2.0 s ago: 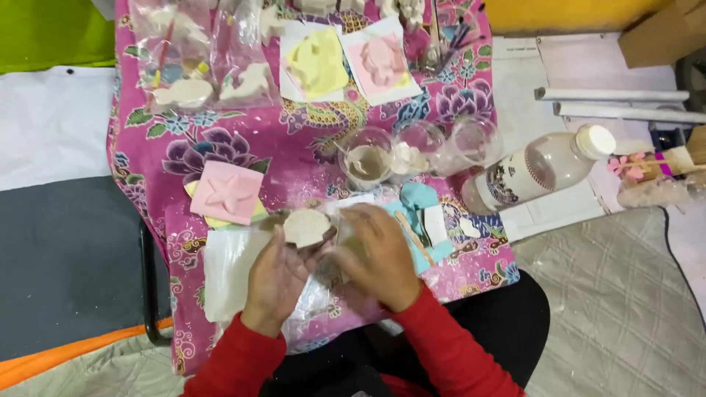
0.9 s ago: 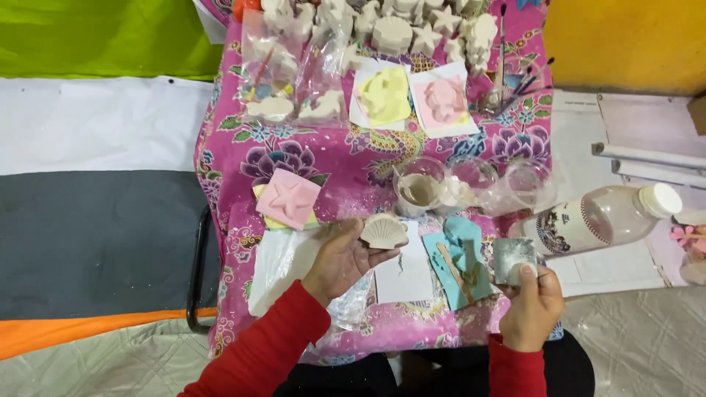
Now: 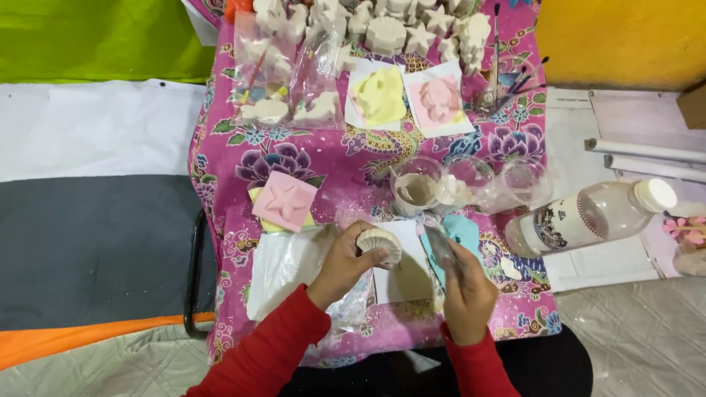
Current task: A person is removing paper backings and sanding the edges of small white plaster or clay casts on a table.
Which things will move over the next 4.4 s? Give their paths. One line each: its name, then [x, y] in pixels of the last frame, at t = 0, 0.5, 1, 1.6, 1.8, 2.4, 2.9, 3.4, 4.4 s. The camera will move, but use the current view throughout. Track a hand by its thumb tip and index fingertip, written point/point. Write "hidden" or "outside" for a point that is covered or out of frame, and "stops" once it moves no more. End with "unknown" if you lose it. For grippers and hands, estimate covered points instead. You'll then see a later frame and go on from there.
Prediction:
white plaster seashell cast: [378, 244] [375, 242] [362, 232] [370, 230] [372, 228] [379, 244] [381, 242] [375, 242] [372, 230]
small square of sandpaper: [439, 245] [397, 255] [380, 226] [383, 232] [377, 225] [389, 223] [395, 221] [392, 228] [388, 231]
left hand: [388, 251]/[383, 236] [387, 251]/[386, 238] [373, 239]/[372, 222] [366, 232]/[360, 215] [368, 232]/[369, 208] [374, 247]/[382, 221] [377, 248]/[380, 215] [373, 252]/[379, 218] [368, 244]/[371, 210]
right hand: [447, 261]/[451, 244] [414, 270]/[403, 255] [397, 254]/[384, 236] [387, 257]/[393, 232] [392, 254]/[385, 232] [407, 244]/[389, 227] [418, 239]/[395, 222] [413, 264]/[391, 234] [406, 261]/[387, 242]

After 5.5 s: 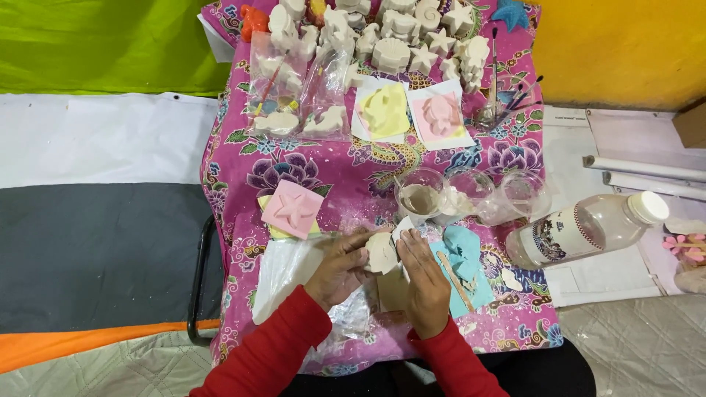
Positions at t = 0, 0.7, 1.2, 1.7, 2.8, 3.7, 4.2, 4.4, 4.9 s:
white plaster seashell cast: [381, 253] [377, 241] [378, 242] [380, 246] [387, 246] [360, 225] [370, 234] stops
small square of sandpaper: [403, 233] [384, 242] [392, 234] [393, 228] [398, 247] [381, 224] [392, 235] [397, 237] [397, 239]
left hand: [368, 255]/[382, 234] [371, 249]/[382, 225] [376, 251]/[381, 222] [377, 257]/[379, 223] [386, 265]/[385, 224] [361, 231]/[356, 213] [372, 235]/[371, 214] [375, 240]/[374, 218] [374, 242]/[377, 221]
right hand: [414, 260]/[399, 244] [393, 274]/[376, 261] [405, 268]/[392, 243] [411, 260]/[392, 230] [406, 281]/[405, 245] [373, 252]/[374, 235] [410, 245]/[389, 238] [415, 245]/[390, 242] [417, 254]/[393, 242]

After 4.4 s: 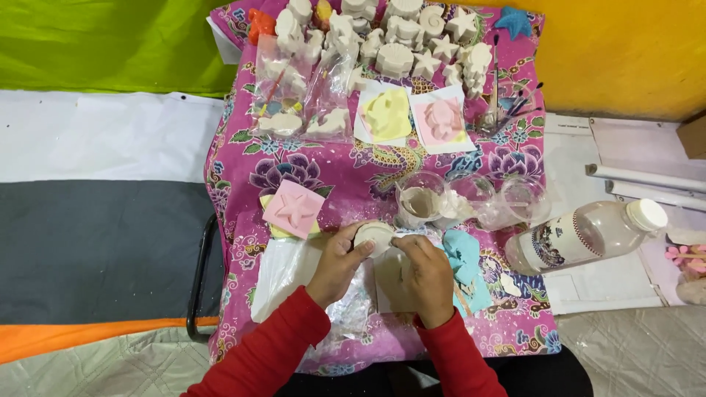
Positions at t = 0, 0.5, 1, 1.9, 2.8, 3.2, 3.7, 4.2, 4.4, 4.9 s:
white plaster seashell cast: [374, 238] [373, 239] [375, 237] [365, 226] [356, 224] [356, 223] [355, 223] [354, 222] [355, 222] [364, 232]
small square of sandpaper: [397, 239] [397, 241] [399, 242] [381, 236] [372, 245] [371, 245] [366, 244] [363, 250] [378, 242] [384, 227]
left hand: [376, 242]/[376, 220] [375, 243]/[378, 223] [375, 241]/[378, 224] [365, 232]/[363, 218] [359, 230]/[351, 214] [360, 230]/[351, 213] [356, 228]/[351, 214] [353, 227]/[350, 214] [354, 228]/[343, 207] [371, 237]/[359, 207]
right hand: [415, 248]/[391, 244] [417, 257]/[393, 244] [414, 261]/[396, 242] [380, 261]/[378, 244] [379, 271]/[370, 246] [378, 264]/[370, 244] [378, 267]/[367, 245] [371, 261]/[366, 243] [388, 262]/[386, 237] [392, 257]/[383, 233]

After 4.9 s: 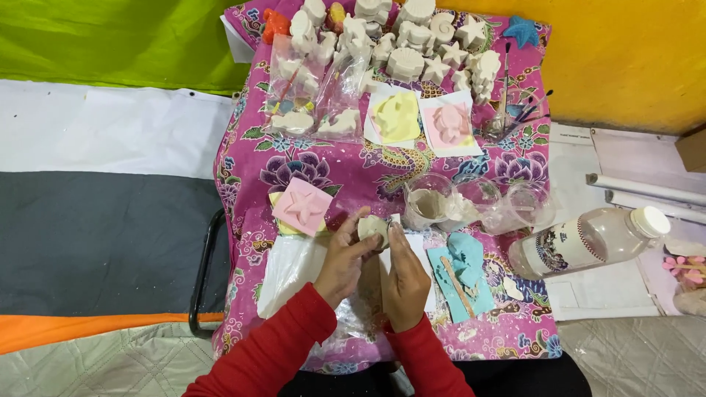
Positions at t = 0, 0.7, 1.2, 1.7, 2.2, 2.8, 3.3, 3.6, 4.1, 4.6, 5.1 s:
small square of sandpaper: [394, 226] [371, 239] [378, 221] [388, 229] [368, 231] [372, 225] [378, 223] [373, 235] [373, 235] [367, 242] [383, 221]
left hand: [380, 237]/[368, 207] [368, 224]/[357, 214] [368, 225]/[358, 211] [355, 216]/[381, 219] [346, 219]/[383, 227] [354, 222]/[388, 223] [362, 229]/[377, 214] [355, 222]/[382, 226] [355, 221]/[389, 226] [347, 223]/[373, 226] [353, 218]/[371, 219]
right hand: [400, 256]/[393, 232] [363, 260]/[364, 247] [379, 250]/[371, 232] [401, 249]/[394, 232] [375, 254]/[365, 237] [383, 253]/[372, 230] [386, 246]/[373, 228] [371, 255]/[372, 242] [378, 255]/[371, 241] [383, 276]/[364, 247] [392, 250]/[382, 226]

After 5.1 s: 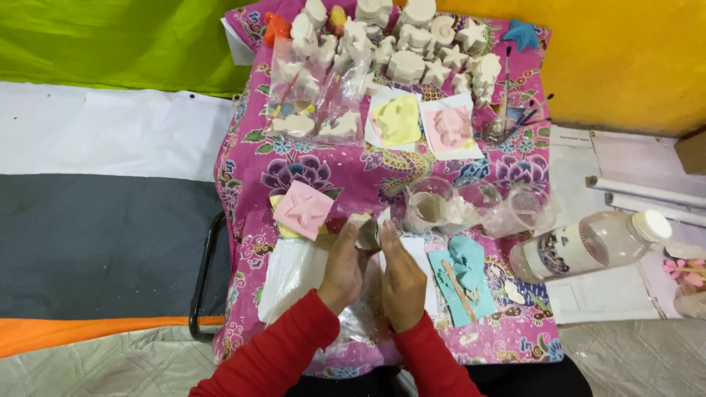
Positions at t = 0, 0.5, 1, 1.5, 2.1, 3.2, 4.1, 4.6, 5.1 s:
white plaster seashell cast: [365, 232] [364, 245] [352, 238] [361, 244] [362, 244] [366, 234] [364, 237] [366, 243] [366, 245]
small square of sandpaper: [384, 224] [372, 227] [369, 247] [377, 256] [377, 259] [383, 245] [387, 235] [375, 236] [380, 235]
left hand: [354, 221]/[371, 221] [357, 223]/[362, 219] [340, 226]/[336, 219] [357, 232]/[360, 234] [358, 234]/[362, 241] [369, 233]/[366, 224] [352, 227]/[370, 229] [355, 227]/[385, 229] [357, 229]/[386, 228]
right hand: [392, 253]/[383, 229] [395, 257]/[378, 234] [376, 273]/[370, 253] [386, 270]/[377, 260] [380, 273]/[378, 263] [390, 266]/[381, 249] [392, 264]/[388, 241] [382, 255]/[376, 239] [381, 257]/[377, 240]

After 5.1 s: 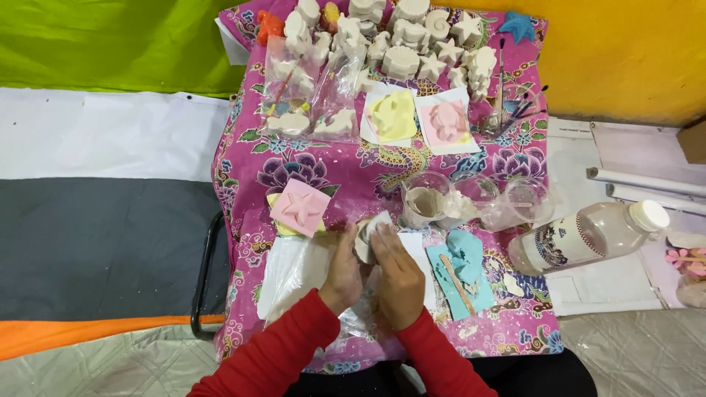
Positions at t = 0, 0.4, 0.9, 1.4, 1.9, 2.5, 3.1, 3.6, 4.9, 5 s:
white plaster seashell cast: [363, 239] [360, 233] [355, 230] [358, 226] [368, 236] [360, 232] [366, 229] [365, 231] [369, 237] [364, 240]
small square of sandpaper: [376, 228] [368, 223] [369, 246] [367, 224] [389, 232] [374, 239] [378, 233] [403, 227] [377, 233] [369, 238]
left hand: [353, 224]/[382, 222] [351, 221]/[381, 218] [338, 225]/[357, 212] [355, 227]/[372, 212] [354, 219]/[383, 212] [343, 225]/[360, 223] [358, 225]/[376, 215] [363, 229]/[366, 212] [359, 222]/[379, 215] [357, 224]/[377, 218]
right hand: [378, 250]/[373, 234] [370, 244]/[363, 231] [371, 276]/[366, 255] [377, 251]/[358, 236] [396, 259]/[383, 245] [381, 272]/[371, 247] [377, 261]/[375, 245] [419, 260]/[403, 237] [374, 259]/[371, 242] [366, 269]/[362, 252]

